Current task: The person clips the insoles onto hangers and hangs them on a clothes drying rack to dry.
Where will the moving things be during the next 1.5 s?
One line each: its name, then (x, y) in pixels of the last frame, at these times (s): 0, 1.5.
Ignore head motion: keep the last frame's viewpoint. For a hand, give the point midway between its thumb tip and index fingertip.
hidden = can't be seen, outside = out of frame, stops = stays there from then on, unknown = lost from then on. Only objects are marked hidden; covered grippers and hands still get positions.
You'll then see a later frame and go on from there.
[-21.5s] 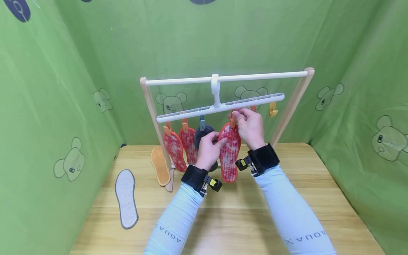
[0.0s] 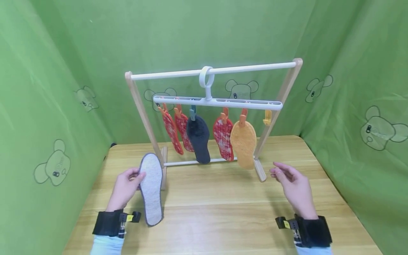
light grey insole with dark edge: (152, 188) (214, 175)
left hand: (155, 171) (218, 163)
right hand: (284, 165) (274, 114)

